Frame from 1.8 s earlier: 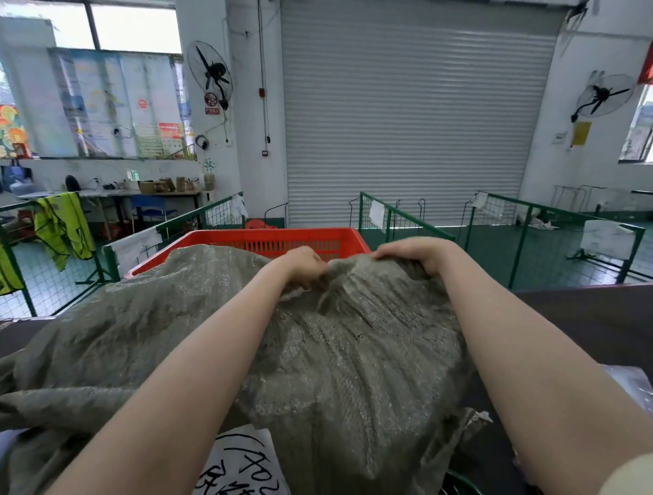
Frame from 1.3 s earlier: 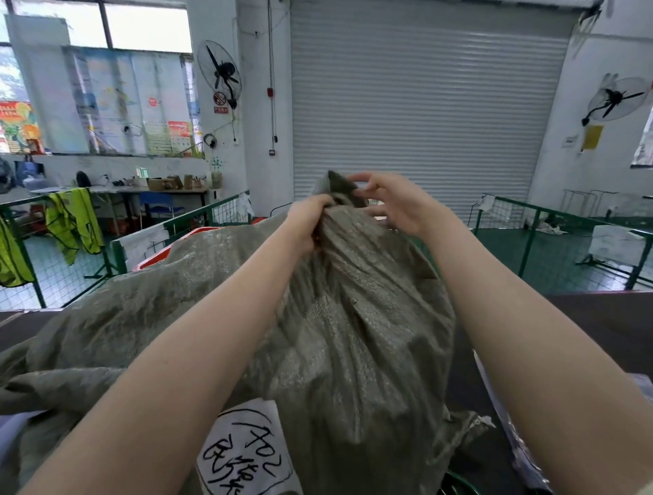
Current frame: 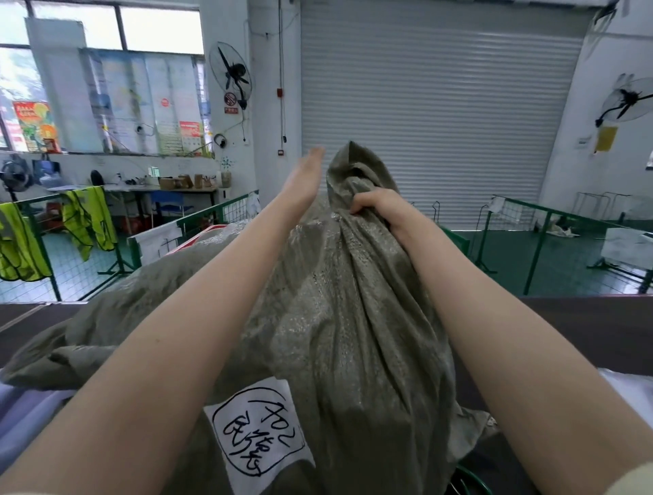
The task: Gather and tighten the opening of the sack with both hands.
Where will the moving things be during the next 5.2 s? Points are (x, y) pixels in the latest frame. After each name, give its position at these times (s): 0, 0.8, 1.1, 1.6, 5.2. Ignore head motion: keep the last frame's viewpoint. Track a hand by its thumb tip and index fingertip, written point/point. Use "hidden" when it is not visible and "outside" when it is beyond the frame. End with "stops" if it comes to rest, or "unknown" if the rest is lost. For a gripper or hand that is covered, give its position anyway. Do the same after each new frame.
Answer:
gray-green woven sack with label: (316, 342) (318, 334) (314, 338) (311, 339) (289, 359)
left hand: (323, 146)/(338, 167) (321, 180)/(321, 170) (374, 184)/(395, 157) (317, 207)/(311, 233) (262, 222)/(274, 230)
right hand: (348, 213)/(342, 203) (347, 204)/(346, 200) (325, 212)/(317, 213) (342, 217)/(340, 212) (288, 226)/(293, 215)

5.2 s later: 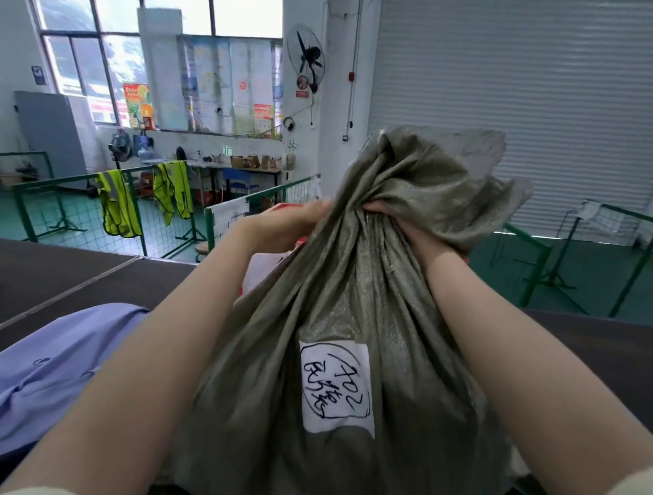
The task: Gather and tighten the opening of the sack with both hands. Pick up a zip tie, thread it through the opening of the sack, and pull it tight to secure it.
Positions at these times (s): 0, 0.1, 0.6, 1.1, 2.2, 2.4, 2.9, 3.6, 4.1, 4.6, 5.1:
gray-green woven sack with label: (352, 337) (350, 337) (342, 347) (346, 360) (316, 363) (305, 368) (265, 362) (277, 381) (312, 378) (360, 384) (393, 401)
left hand: (348, 198)/(350, 210) (364, 254)/(354, 227) (355, 235)/(336, 228) (378, 226)/(374, 240) (399, 231)/(374, 220) (409, 267)/(388, 251) (430, 371)/(412, 347) (406, 438)/(411, 434) outside/(404, 478) (526, 397)/(511, 396) (535, 439)/(491, 381)
right hand: (364, 207)/(368, 197) (357, 201)/(354, 193) (352, 211)/(348, 245) (356, 254)/(361, 256) (405, 329)/(400, 350) (399, 361)/(388, 380) (366, 448)/(357, 485) (496, 389)/(472, 370) (506, 473)/(503, 479) (549, 442)/(512, 443) (539, 471)/(554, 492)

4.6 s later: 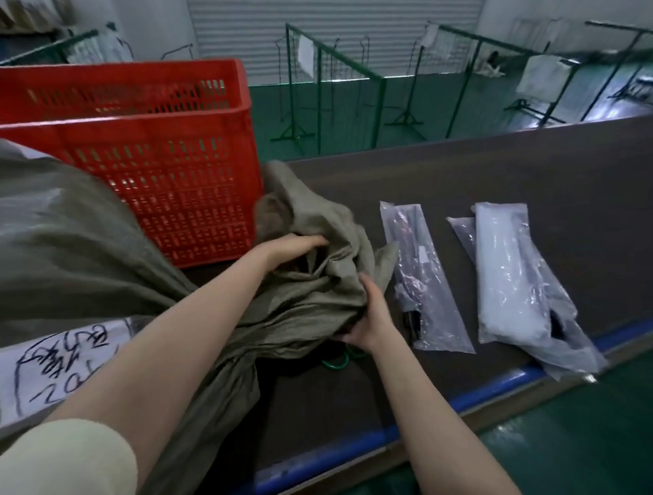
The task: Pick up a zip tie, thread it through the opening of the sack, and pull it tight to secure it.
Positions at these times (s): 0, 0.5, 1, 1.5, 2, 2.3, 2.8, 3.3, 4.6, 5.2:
gray-green woven sack with label: (122, 306) (193, 302) (209, 313) (190, 322) (153, 345) (153, 345) (36, 362) (64, 335) outside outside
black zip tie: hidden hidden hidden hidden (391, 375) (376, 388) (332, 414) (300, 456) (263, 431) (285, 419)
left hand: (331, 243)/(325, 245) (352, 272)/(318, 234) (388, 308)/(394, 300) (401, 311)/(408, 316) (398, 365)/(400, 372) (366, 397)/(364, 406) (331, 336)/(340, 301) (260, 331)/(253, 280) (239, 244)/(245, 246) (261, 279)/(235, 284)
right hand: (352, 274)/(330, 285) (351, 297)/(369, 305) (400, 323)/(399, 324) (400, 333)/(403, 342) (379, 390)/(382, 405) (394, 353)/(391, 358) (357, 370)/(351, 376) (308, 406)/(305, 418) (248, 328)/(242, 338) (250, 330)/(238, 336)

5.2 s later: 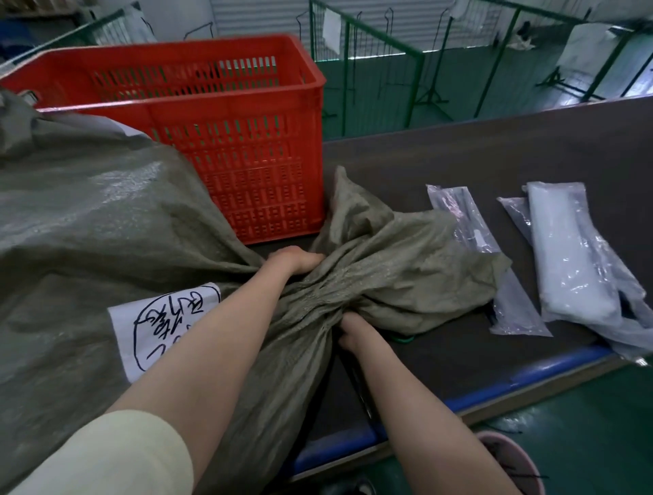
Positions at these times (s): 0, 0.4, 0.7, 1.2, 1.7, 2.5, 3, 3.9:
gray-green woven sack with label: (153, 281) (140, 271) (140, 272) (150, 369) (150, 369) (150, 369) (141, 326) (146, 320)
black zip tie: (357, 386) (343, 373) (343, 368) (345, 372) (279, 252) (319, 256) (341, 291) (339, 318)
left hand: (332, 254)/(301, 260) (310, 240)/(303, 250) (313, 258)/(296, 266) (304, 252)/(289, 253) (272, 211)/(257, 220) (326, 258)/(313, 279) (346, 298)/(329, 316) (328, 317)/(319, 328)
right hand: (318, 304)/(307, 309) (316, 286)/(304, 291) (314, 287)/(302, 293) (322, 293)/(309, 298) (342, 348)/(337, 349) (318, 326)/(306, 326) (338, 294)/(327, 313) (347, 311)/(345, 317)

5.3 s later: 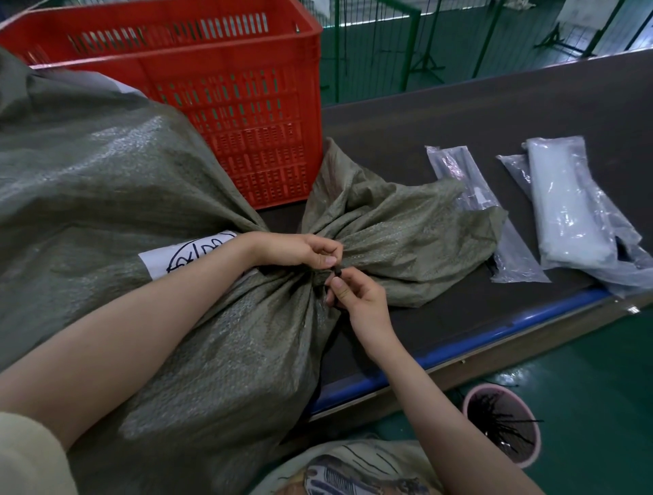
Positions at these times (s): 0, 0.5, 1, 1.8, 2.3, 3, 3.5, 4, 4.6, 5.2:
black zip tie: (336, 270) (329, 274) (330, 267) (329, 274) (337, 274) (323, 281) (325, 285) (323, 274) (312, 279) (336, 295)
left hand: (338, 263)/(329, 267) (334, 271)/(326, 272) (331, 255)/(324, 258) (330, 270)/(323, 271) (340, 270)/(340, 276) (323, 280)/(331, 283) (324, 288)/(333, 280) (311, 278)/(317, 272) (309, 278)/(315, 274) (305, 279)/(308, 272)
right hand: (331, 278)/(326, 285) (323, 280)/(319, 288) (332, 272)/(336, 271) (330, 277)/(326, 273) (327, 272)/(321, 268) (326, 275)/(321, 299) (325, 284)/(318, 304) (340, 267)/(339, 301) (302, 270)/(310, 301) (325, 286)/(337, 304)

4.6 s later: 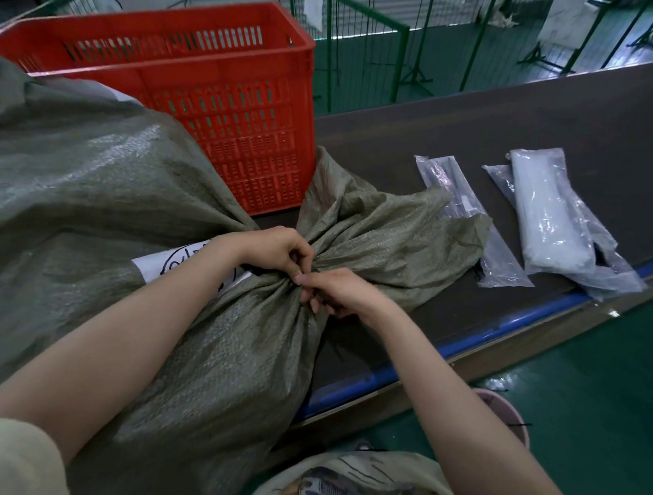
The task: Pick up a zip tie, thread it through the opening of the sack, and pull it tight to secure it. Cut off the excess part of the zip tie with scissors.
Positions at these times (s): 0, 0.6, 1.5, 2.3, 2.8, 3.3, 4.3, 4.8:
gray-green woven sack with label: (163, 265) (161, 268) (153, 273) (155, 272) (164, 268) (179, 253) (175, 293) (156, 294)
black zip tie: (306, 281) (329, 296) (328, 314) (335, 319) (336, 325) (336, 325) (291, 254) (273, 226)
green-handled scissors: hidden hidden hidden hidden hidden (390, 267) (381, 284) (349, 266)
left hand: (302, 281)/(308, 276) (299, 281)/(302, 275) (290, 285)/(295, 280) (292, 284)/(297, 279) (340, 274)/(348, 294) (345, 235)/(357, 207) (310, 255)/(300, 243) (295, 242)/(285, 249)
right hand: (296, 272)/(304, 302) (318, 288)/(330, 305) (300, 285)/(305, 294) (302, 288)/(306, 294) (370, 299)/(368, 304) (403, 264)/(411, 253) (372, 302)/(389, 297) (344, 284)/(360, 263)

